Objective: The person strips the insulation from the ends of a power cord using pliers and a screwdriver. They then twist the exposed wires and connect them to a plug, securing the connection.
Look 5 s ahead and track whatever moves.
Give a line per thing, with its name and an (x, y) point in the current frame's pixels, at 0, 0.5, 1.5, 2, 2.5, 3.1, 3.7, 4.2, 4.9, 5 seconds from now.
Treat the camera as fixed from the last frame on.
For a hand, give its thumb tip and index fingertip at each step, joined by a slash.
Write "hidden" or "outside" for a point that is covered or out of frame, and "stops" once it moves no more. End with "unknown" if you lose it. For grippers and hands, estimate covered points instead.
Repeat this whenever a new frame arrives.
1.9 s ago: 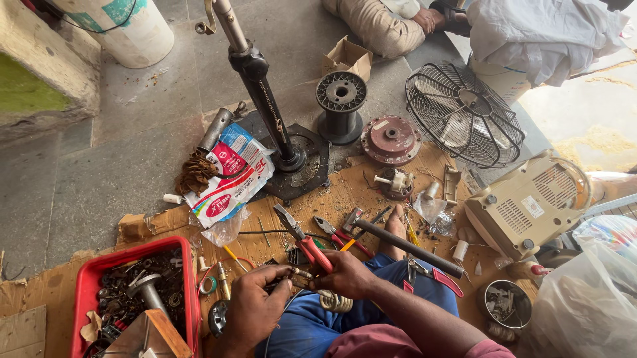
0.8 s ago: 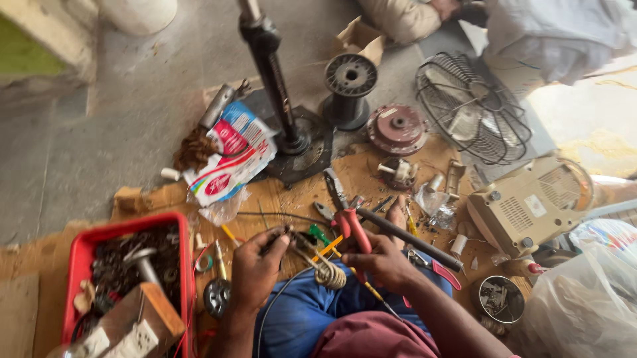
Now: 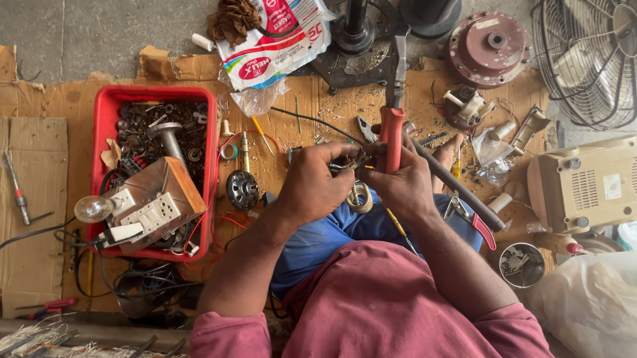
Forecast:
coiled immersion heating element: (356, 185) (351, 192) (378, 180) (383, 176) (378, 177) (341, 221) (333, 221) (326, 221) (320, 222) (319, 221)
pliers with orange-red handles: (394, 111) (380, 110) (429, 98) (414, 97) (419, 93) (428, 177) (374, 193) (364, 187) (355, 188) (353, 189)
left hand: (351, 169)/(358, 152) (348, 148)/(364, 138) (379, 139)/(376, 130) (396, 149)/(375, 119) (399, 155)/(403, 154) (367, 165)/(363, 179) (346, 167)/(349, 168) (338, 168)/(339, 172) (330, 165)/(331, 169) (326, 163)/(329, 165)
right hand: (359, 172)/(363, 152) (350, 169)/(361, 158) (391, 147)/(393, 143) (407, 141)/(409, 139) (409, 152)/(407, 124) (424, 228)/(420, 217) (381, 247)/(375, 235) (363, 243)/(359, 229) (362, 240)/(353, 223) (362, 242)/(351, 223)

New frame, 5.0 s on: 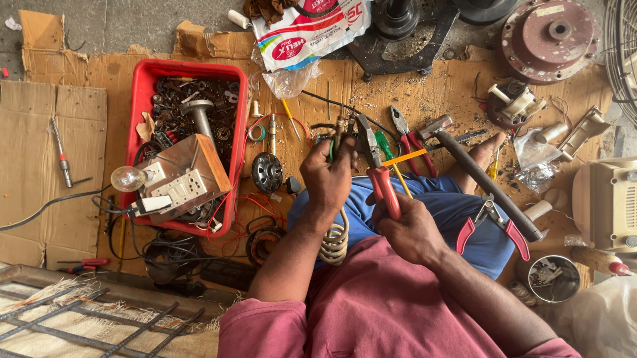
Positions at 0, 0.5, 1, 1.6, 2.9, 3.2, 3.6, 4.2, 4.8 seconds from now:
coiled immersion heating element: (339, 201) (335, 205) (333, 203) (328, 188) (348, 191) (353, 187) (357, 187) (340, 173) (367, 198)
pliers with orange-red handles: (377, 171) (367, 181) (377, 178) (409, 168) (393, 144) (387, 149) (408, 151) (427, 135) (551, 79)
left hand: (351, 141)/(354, 144) (340, 145)/(348, 153) (335, 147)/(343, 148) (331, 145)/(342, 142) (365, 116)/(368, 115) (356, 120)/(360, 118) (370, 119)/(372, 121) (330, 108)/(329, 107) (373, 145)/(377, 144)
right hand: (382, 226)/(371, 206) (381, 234)/(376, 231) (392, 233)/(391, 222) (441, 237)/(417, 218) (392, 189)/(385, 180) (399, 205)/(392, 194) (425, 205)/(416, 192) (424, 184)/(421, 177) (527, 135)/(518, 116)

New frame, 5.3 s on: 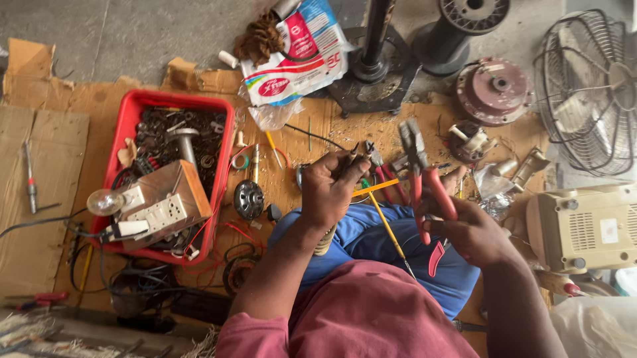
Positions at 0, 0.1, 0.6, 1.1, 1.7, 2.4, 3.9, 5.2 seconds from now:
coiled immersion heating element: (336, 209) (331, 211) (330, 205) (322, 201) (311, 211) (295, 254) (277, 259) (281, 262)
pliers with orange-red handles: (423, 177) (411, 186) (403, 212) (395, 212) (389, 208) stops
yellow and black hacksaw blade: (400, 180) (400, 180) (400, 180) (400, 180) (391, 179) (390, 149) (375, 235) (411, 250)
left hand: (365, 163)/(363, 165) (362, 161)/(359, 164) (349, 147)/(344, 156) (339, 142)/(334, 148) (326, 171)/(325, 169) (320, 202)/(315, 202) (319, 213)/(316, 209) (325, 213)/(323, 213)
right hand: (426, 224)/(418, 207) (418, 231)/(410, 217) (396, 232)/(407, 229) (385, 235)/(392, 222) (373, 175)/(369, 166) (383, 149)/(379, 140) (354, 226)/(341, 203) (383, 229)/(377, 224)

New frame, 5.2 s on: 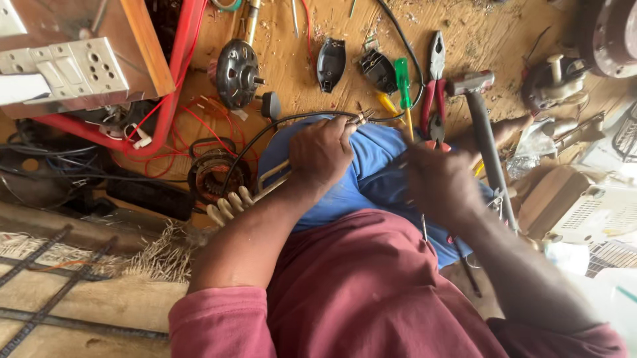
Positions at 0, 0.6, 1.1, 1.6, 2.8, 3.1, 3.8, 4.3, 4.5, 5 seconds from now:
coiled immersion heating element: (277, 174) (278, 175) (274, 178) (277, 176) (283, 182) stops
yellow and black hacksaw blade: (438, 204) (398, 169) (413, 192) (449, 211) (404, 171) (396, 162) (424, 183) (400, 166) (441, 201) (408, 179)
left hand: (349, 126)/(346, 124) (348, 121)/(341, 127) (348, 121)/(340, 130) (352, 127)/(347, 124) (353, 129)/(348, 134) (354, 135)/(348, 144) (355, 130)/(351, 139) (353, 134)/(346, 144) (353, 132)/(345, 141) (354, 129)/(350, 135)
right hand: (415, 170)/(409, 161) (382, 152)/(374, 119) (389, 169)/(373, 135) (429, 172)/(426, 140) (387, 160)/(374, 121) (381, 149)/(366, 110) (401, 169)/(383, 133) (388, 159)/(371, 128) (398, 173)/(380, 132) (397, 172)/(377, 142)

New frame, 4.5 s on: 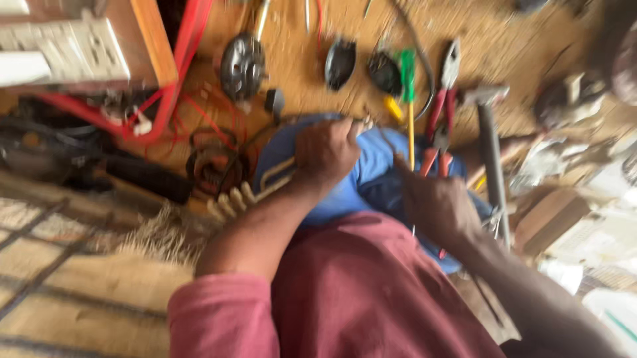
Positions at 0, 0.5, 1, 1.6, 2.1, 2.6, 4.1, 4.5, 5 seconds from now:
coiled immersion heating element: (279, 174) (278, 172) (276, 171) (271, 168) (271, 173) (268, 171) (281, 163) (294, 163) (300, 167)
yellow and black hacksaw blade: (436, 204) (405, 178) (452, 223) (443, 216) (438, 224) (424, 220) (422, 216) (406, 214) (398, 208)
left hand: (354, 124)/(345, 132) (354, 122)/(350, 127) (351, 126)/(344, 130) (354, 128)/(347, 129) (360, 142)/(350, 139) (360, 141)/(347, 141) (356, 130)/(350, 121) (352, 133)/(341, 123) (349, 130)/(344, 136)
right hand: (396, 171)/(382, 127) (395, 170)/(378, 137) (425, 200)/(414, 174) (422, 193)/(420, 163) (421, 204)/(419, 172) (400, 201)/(396, 169) (409, 175)/(396, 155) (399, 164)/(382, 146) (392, 162)/(374, 143)

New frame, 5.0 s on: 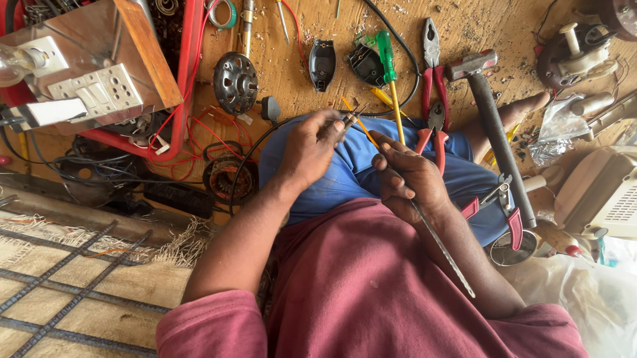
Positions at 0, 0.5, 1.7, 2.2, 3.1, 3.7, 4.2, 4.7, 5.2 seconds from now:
coiled immersion heating element: (304, 164) (314, 171) (313, 179) (314, 180) (320, 171) (316, 181) (318, 190) (336, 179) (326, 183)
yellow and black hacksaw blade: (406, 191) (405, 190) (399, 156) (391, 150) (403, 143) (405, 152) (406, 153) (404, 152) (433, 137)
left hand: (343, 121)/(342, 128) (346, 138)/(345, 140) (351, 138)/(344, 142) (355, 134)/(345, 144) (353, 125)/(345, 136) (352, 131)/(348, 137) (362, 140)/(360, 132) (366, 140)/(366, 136) (355, 137)/(362, 133)
right hand: (391, 145)/(373, 131) (391, 149)/(374, 136) (374, 140)/(368, 115) (370, 140)/(357, 109) (388, 133)/(375, 104) (360, 115)/(366, 122) (382, 117)/(376, 120) (383, 116)/(381, 119) (407, 112)/(399, 109)

